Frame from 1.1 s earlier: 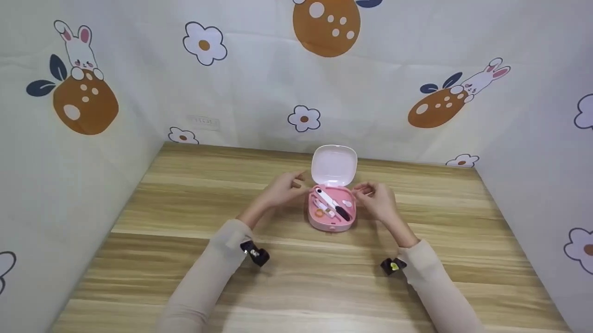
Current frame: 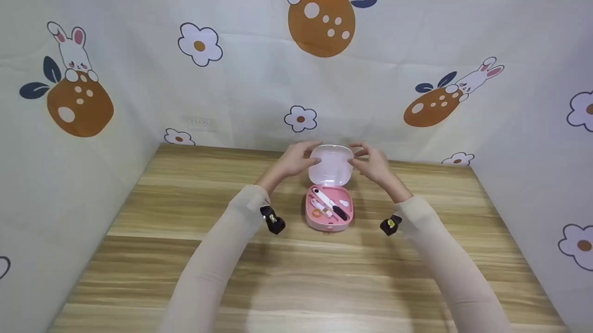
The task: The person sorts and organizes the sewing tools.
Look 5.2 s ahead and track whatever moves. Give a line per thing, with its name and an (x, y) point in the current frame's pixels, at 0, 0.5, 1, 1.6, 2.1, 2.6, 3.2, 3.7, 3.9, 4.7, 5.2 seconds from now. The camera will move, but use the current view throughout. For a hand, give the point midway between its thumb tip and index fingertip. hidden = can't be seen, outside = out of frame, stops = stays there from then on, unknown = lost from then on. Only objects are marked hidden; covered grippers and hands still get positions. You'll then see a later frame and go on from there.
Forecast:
pink sewing kit case with hinged lid: (330, 188) (330, 188) (330, 189) (330, 192) (330, 195) (330, 200) (330, 205) stops
left hand: (317, 153) (320, 154) (321, 156) (324, 157) (322, 167) (323, 176) (322, 191) (321, 201) (321, 204) (321, 214) (321, 215)
right hand: (346, 156) (343, 156) (344, 159) (345, 161) (344, 169) (343, 177) (337, 191) (336, 201) (337, 204) (334, 213) (333, 214)

